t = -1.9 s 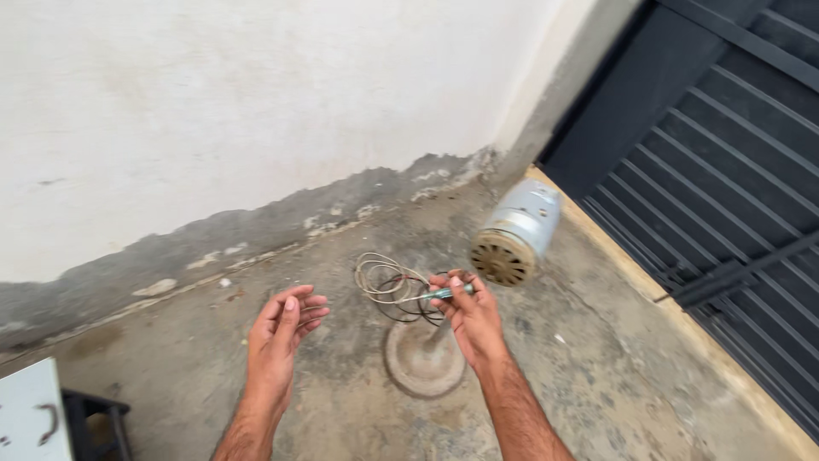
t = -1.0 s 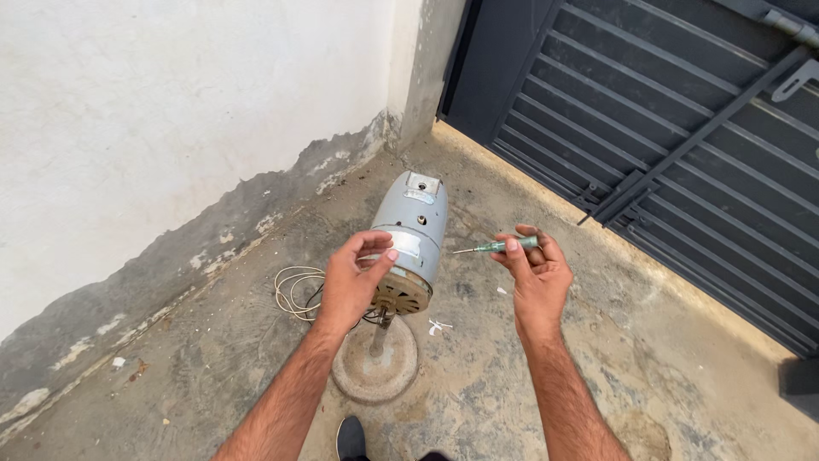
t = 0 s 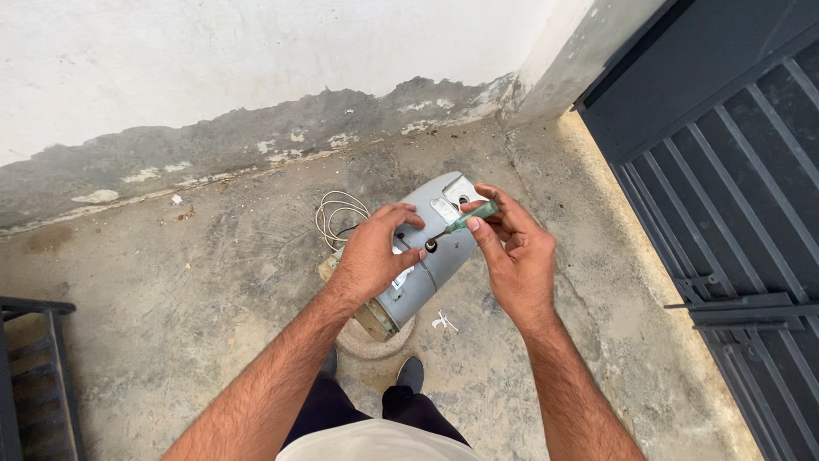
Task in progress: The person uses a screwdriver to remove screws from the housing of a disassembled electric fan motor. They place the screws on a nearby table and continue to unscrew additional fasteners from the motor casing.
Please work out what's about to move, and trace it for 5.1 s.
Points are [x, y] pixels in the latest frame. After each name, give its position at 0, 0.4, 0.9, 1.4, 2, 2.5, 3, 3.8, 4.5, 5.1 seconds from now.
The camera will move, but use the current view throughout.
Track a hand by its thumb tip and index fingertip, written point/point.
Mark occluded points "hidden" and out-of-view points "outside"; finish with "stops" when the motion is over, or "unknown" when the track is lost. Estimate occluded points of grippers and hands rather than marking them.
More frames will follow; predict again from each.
teal-handled tester screwdriver: [466, 220] [456, 217] [443, 222] [439, 233] [425, 235] [434, 221] [428, 221] [434, 209] stops
left hand: [425, 259]/[419, 231] [423, 260]/[421, 238] [422, 259]/[421, 238] [424, 259]/[422, 240] [424, 260]/[423, 241] [428, 240]/[436, 223] [427, 217]/[443, 207] [428, 212]/[443, 211] [428, 215]/[442, 207] [436, 215]/[443, 205]
right hand: [471, 223]/[478, 189] [461, 220]/[469, 182] [445, 221]/[452, 192] [491, 168]/[465, 218] [452, 163]/[448, 201] [436, 176]/[423, 152] [425, 173]/[432, 141] [425, 210]/[432, 194] [430, 211]/[441, 195] [427, 206]/[442, 188]

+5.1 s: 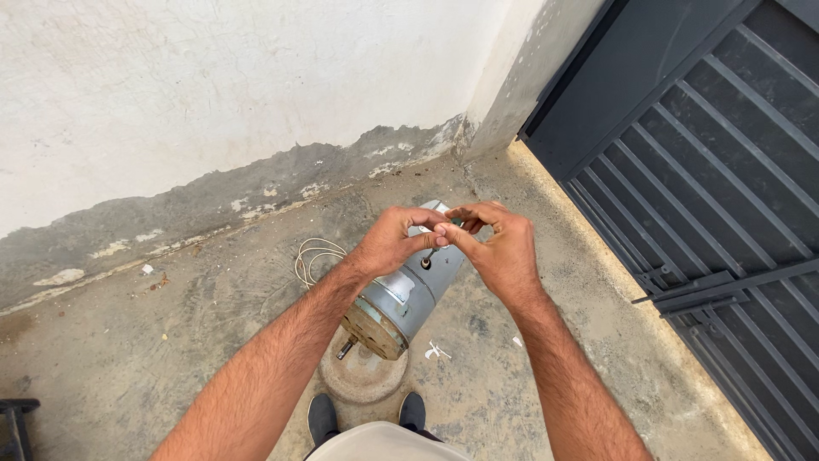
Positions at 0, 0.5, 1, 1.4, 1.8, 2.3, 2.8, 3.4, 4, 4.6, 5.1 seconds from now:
right hand: [441, 232]/[450, 216] [440, 229]/[449, 199] [441, 230]/[455, 199] [442, 233]/[452, 208] [441, 238]/[444, 216] [443, 233]/[443, 215] [444, 219]/[446, 201] [442, 217]/[445, 197] [440, 222]/[442, 203] [441, 226]/[443, 209] [436, 227]/[437, 206]

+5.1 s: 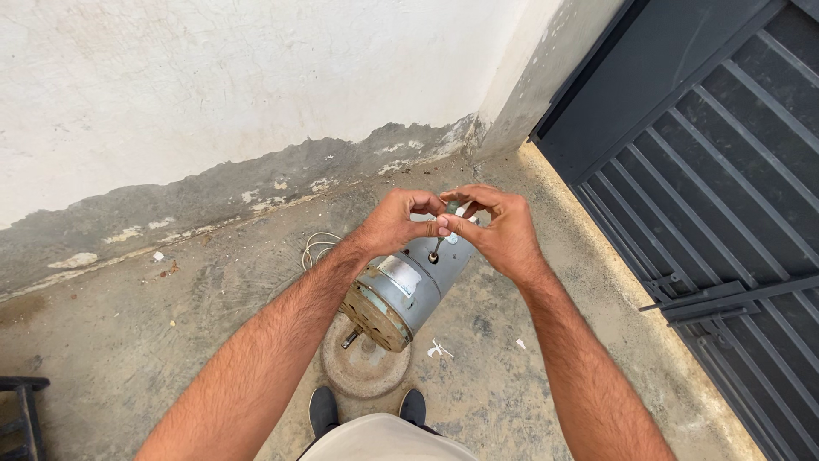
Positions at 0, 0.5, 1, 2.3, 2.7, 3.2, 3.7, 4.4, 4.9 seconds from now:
teal-handled tester screwdriver: [445, 223] [445, 221] [449, 222] [449, 220] [451, 222] [448, 220] [446, 221] [432, 217] [410, 200]
left hand: [450, 232]/[446, 223] [448, 231]/[447, 223] [453, 229]/[453, 225] [448, 236]/[448, 224] [451, 236]/[448, 227] [448, 233]/[450, 226] [448, 237]/[450, 226] [438, 229]/[429, 224] [423, 205]/[410, 206]
right hand: [443, 221]/[445, 200] [444, 220]/[446, 199] [449, 224]/[451, 203] [446, 220]/[446, 201] [445, 222]/[448, 203] [446, 221]/[448, 200] [445, 220]/[445, 200] [443, 260]/[443, 242] [433, 259]/[437, 254]

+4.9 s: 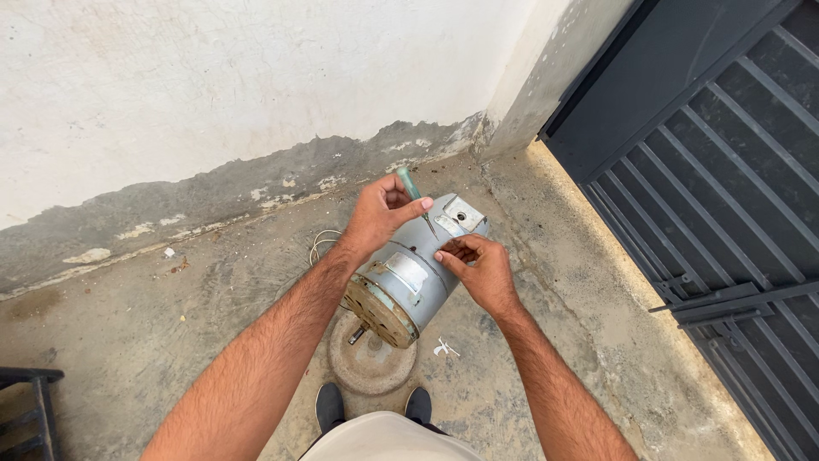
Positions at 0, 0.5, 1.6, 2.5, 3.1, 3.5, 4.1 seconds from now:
teal-handled tester screwdriver: [416, 197] [406, 203] [397, 207] [402, 210] [414, 211] stops
left hand: [429, 203]/[416, 204] [416, 202]/[408, 203] [403, 204]/[397, 204] [412, 207]/[402, 207] [422, 212]/[410, 210] [423, 217]/[410, 214] [424, 216]/[411, 216]

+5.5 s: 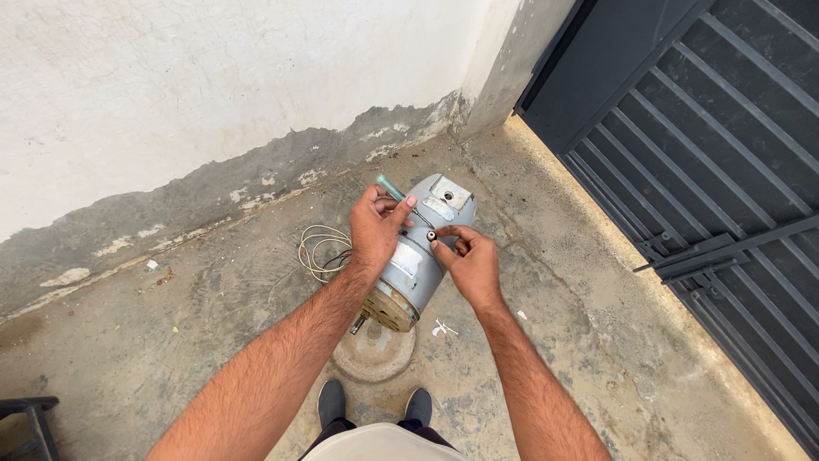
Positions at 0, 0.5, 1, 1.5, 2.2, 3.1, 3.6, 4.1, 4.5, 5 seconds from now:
teal-handled tester screwdriver: [403, 201] [401, 200] [402, 201] [397, 198] [394, 199] [394, 200] [394, 189] stops
left hand: [413, 200]/[400, 201] [412, 200]/[399, 200] [411, 199]/[398, 199] [404, 194]/[390, 194] [403, 196]/[388, 197] [403, 196]/[390, 194] [405, 185]/[390, 185] stops
right hand: [440, 248]/[440, 239] [432, 242]/[435, 234] [433, 243]/[432, 229] [434, 245]/[436, 234] [433, 241]/[433, 230] [438, 242]/[436, 233] [437, 248]/[431, 229] [429, 249]/[421, 234] [432, 248]/[425, 234] [433, 248]/[430, 234]

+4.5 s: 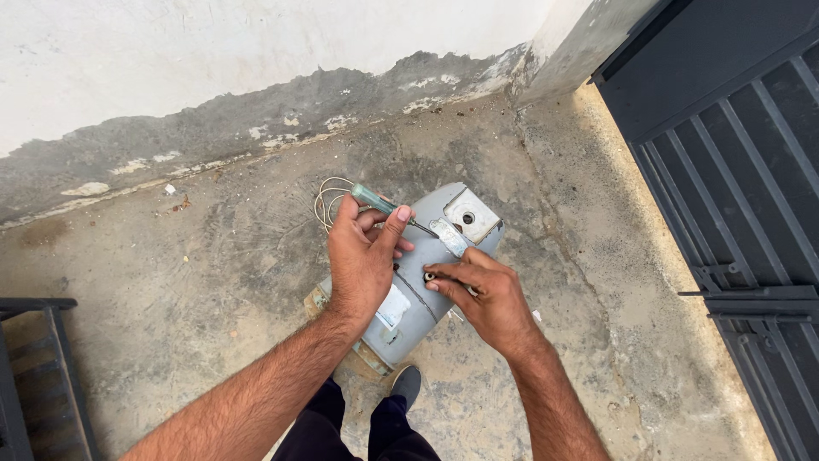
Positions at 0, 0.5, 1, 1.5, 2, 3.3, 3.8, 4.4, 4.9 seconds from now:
teal-handled tester screwdriver: [392, 209] [392, 212] [383, 222] [235, 273] outside outside outside outside outside
small dark screw: hidden hidden [506, 278] [430, 277] hidden outside outside outside outside
left hand: [405, 210]/[385, 208] [408, 214]/[387, 208] [394, 218]/[379, 216] [235, 267]/[232, 265] outside outside outside outside outside
right hand: [432, 290]/[428, 269] [434, 291]/[432, 273] [569, 286]/[499, 274] [463, 307]/[396, 277] [2, 396]/outside outside outside outside outside

